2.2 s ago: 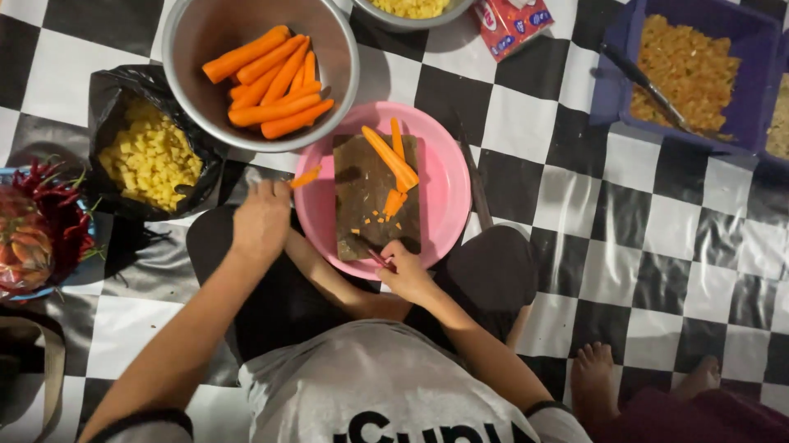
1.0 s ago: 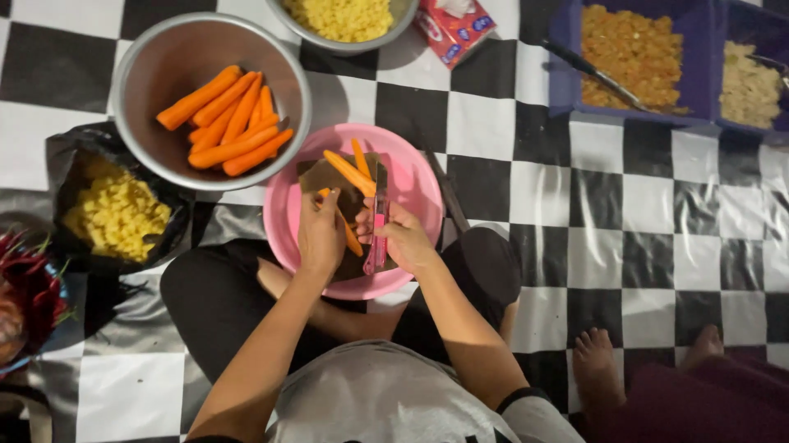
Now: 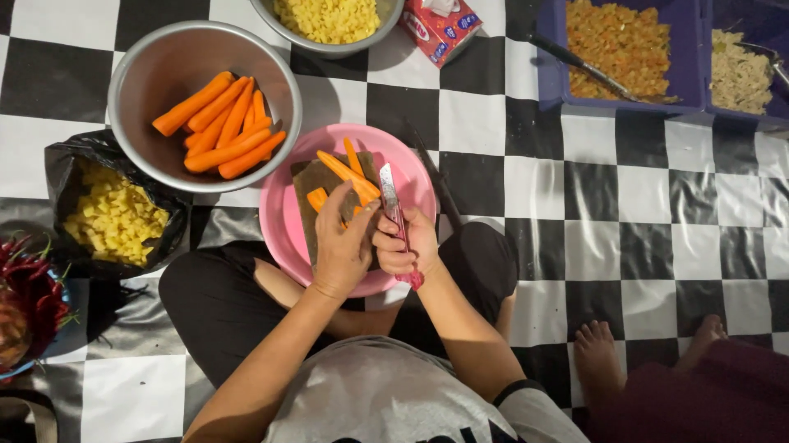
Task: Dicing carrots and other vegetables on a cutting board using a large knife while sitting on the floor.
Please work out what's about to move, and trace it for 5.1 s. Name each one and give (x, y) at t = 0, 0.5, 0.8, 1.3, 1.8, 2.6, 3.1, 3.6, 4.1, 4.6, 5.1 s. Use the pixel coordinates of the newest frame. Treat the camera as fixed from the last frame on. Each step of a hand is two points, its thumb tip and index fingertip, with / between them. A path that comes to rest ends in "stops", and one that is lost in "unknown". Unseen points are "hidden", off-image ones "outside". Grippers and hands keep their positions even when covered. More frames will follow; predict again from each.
pink-handled knife: (397, 221) (392, 233) (355, 220) (329, 204) (336, 215) (347, 227) (323, 205) (340, 230) (344, 232) (316, 207) (362, 263)
peeled carrot half: (322, 201) (338, 221) (333, 217) (321, 210) (325, 213) (332, 221) (317, 206) (330, 218) (332, 221) (321, 204) (335, 222)
left hand: (362, 216)/(378, 200) (321, 210)/(324, 180) (331, 227)/(315, 196) (316, 220)/(320, 206) (324, 225)/(319, 203) (318, 210)/(318, 204) (317, 212)/(319, 220) (317, 214)/(319, 212) (311, 211)/(317, 209) stops
right hand: (407, 207)/(397, 228) (386, 213)/(379, 221) (349, 228)/(361, 233) (335, 224)/(337, 219) (347, 232)/(345, 231) (360, 246)/(363, 247) (329, 224)/(330, 220) (352, 250)/(353, 249) (361, 252)/(359, 248) (327, 225)/(327, 221) (369, 290)/(375, 284)

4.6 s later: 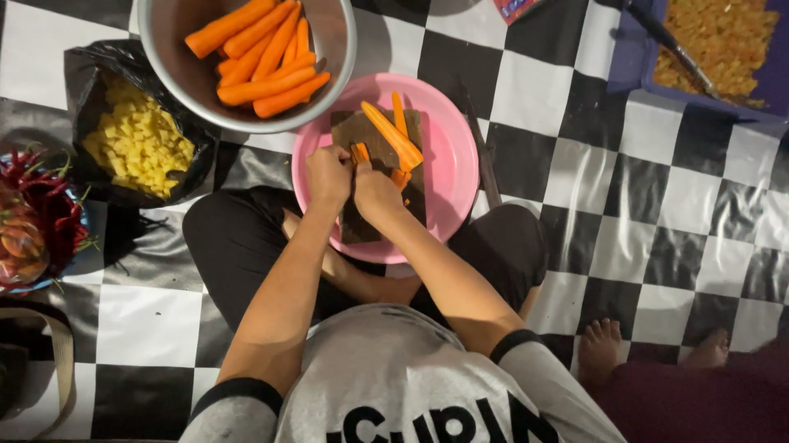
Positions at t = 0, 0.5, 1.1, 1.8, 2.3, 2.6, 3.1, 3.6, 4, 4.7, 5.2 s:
pink-handled knife: (356, 160) (393, 226) (405, 224) (389, 168) (390, 193) (376, 172) (376, 176) (375, 177) (387, 199) (377, 179) (385, 189)
peeled carrot half: (360, 156) (370, 178) (366, 185) (344, 179) (343, 178) (340, 178) (340, 178) (341, 177) (356, 175) (364, 171) (367, 170)
left hand: (344, 162)/(351, 157) (345, 158)/(351, 156) (370, 162)/(350, 155) (362, 173)/(363, 162) (360, 174)/(360, 161) (355, 167)/(360, 160) (351, 181)/(354, 162) (349, 169)/(351, 161) (353, 174)/(355, 166) (361, 179)/(356, 163) (354, 184)/(350, 174)
right hand: (366, 181)/(365, 176) (396, 254)/(402, 249) (407, 242)/(413, 247) (388, 191)/(390, 188) (397, 213)/(401, 212) (384, 198)/(385, 181) (386, 199)/(384, 195) (382, 200)/(385, 195) (391, 222)/(396, 223) (384, 200)/(387, 196) (393, 209)/(393, 206)

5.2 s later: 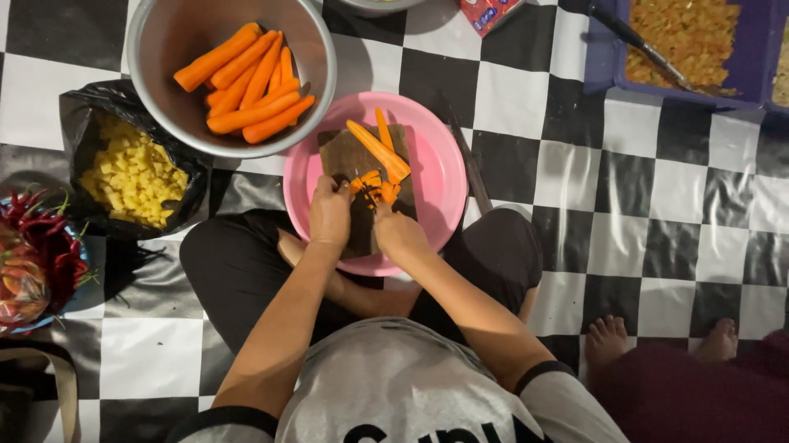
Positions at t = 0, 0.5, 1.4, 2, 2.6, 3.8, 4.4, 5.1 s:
pink-handled knife: (375, 203) (376, 209) (360, 196) (358, 198) (375, 203) (377, 207) (367, 205) (361, 210)
peeled carrot half: (357, 186) (354, 188) (350, 190) (347, 193) (358, 192) (357, 193) (351, 197) (349, 199)
left hand: (345, 201)/(341, 191) (352, 201)/(339, 196) (349, 198)/(343, 194) (343, 200)/(338, 197) (362, 201)/(352, 194) (355, 203)/(350, 193) (347, 206)/(342, 204) (347, 210)/(345, 203)
right hand: (384, 222)/(384, 219) (384, 228)/(387, 226) (368, 214)/(369, 211) (361, 216)/(364, 215) (382, 216)/(385, 220) (389, 226)/(390, 224) (379, 223)/(378, 221) (372, 227)/(373, 227)

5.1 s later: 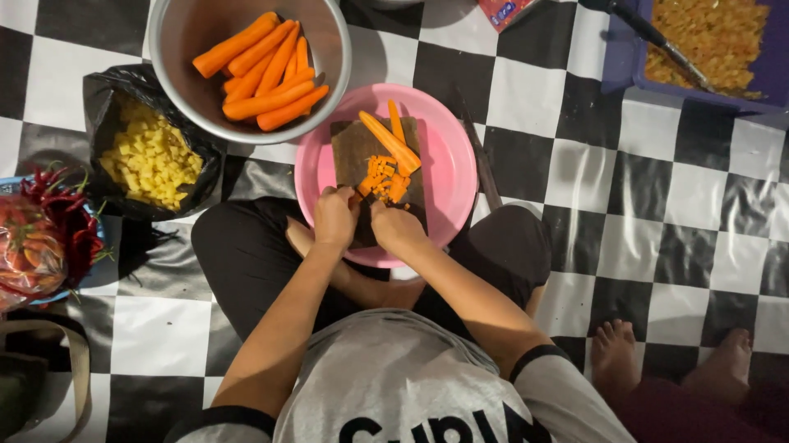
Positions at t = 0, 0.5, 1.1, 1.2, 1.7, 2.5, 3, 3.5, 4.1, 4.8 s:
pink-handled knife: (370, 202) (367, 205) (372, 215) (372, 212) (371, 214) (361, 218) (359, 218) (359, 220) (394, 221) (403, 226)
peeled carrot half: (359, 192) (357, 194) (355, 196) (354, 197) (352, 200) (350, 204) (347, 205) (348, 206) (358, 197) (383, 179)
left hand: (356, 203)/(354, 195) (352, 207)/(351, 202) (350, 207)/(348, 207) (346, 209)/(347, 207) (347, 210)/(347, 210) (342, 212)/(341, 216) (340, 211)/(340, 216) (340, 211)/(339, 220) (346, 208)/(348, 199) (366, 172)/(368, 157)
right hand: (380, 219)/(381, 220) (377, 223)/(377, 224) (386, 235)/(386, 237) (384, 234)/(384, 234) (380, 231)/(381, 235) (370, 237)/(369, 241) (368, 238)/(369, 239) (366, 240)/(366, 239) (393, 233)/(401, 218) (402, 223)/(395, 244)

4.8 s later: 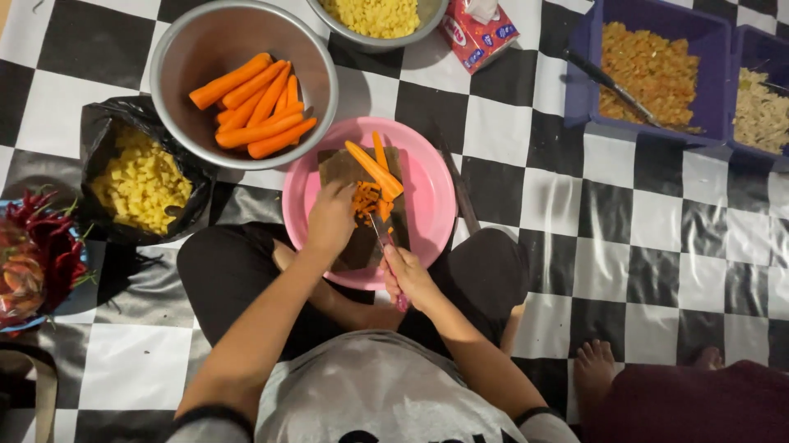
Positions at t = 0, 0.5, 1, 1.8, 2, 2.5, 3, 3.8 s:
pink-handled knife: (387, 250) (355, 251) (348, 235) (361, 217) (359, 210) (353, 197) (359, 223) (357, 202)
peeled carrot half: (375, 170) (372, 154) (286, 235) (348, 211) (347, 207) (343, 201) (349, 211) (347, 205)
left hand: (352, 200)/(354, 186) (360, 165)/(359, 154) (289, 235)/(285, 223) (348, 227)/(341, 198) (345, 214)/(347, 198) (342, 217)/(346, 208) (344, 221)/(343, 200) (334, 211)/(335, 218)
right hand: (386, 247)/(380, 267) (359, 260)/(369, 263) (350, 249)/(361, 255) (361, 227)/(369, 230) (361, 225)/(367, 225) (359, 221)/(357, 215) (368, 245)/(368, 240) (362, 221)/(361, 219)

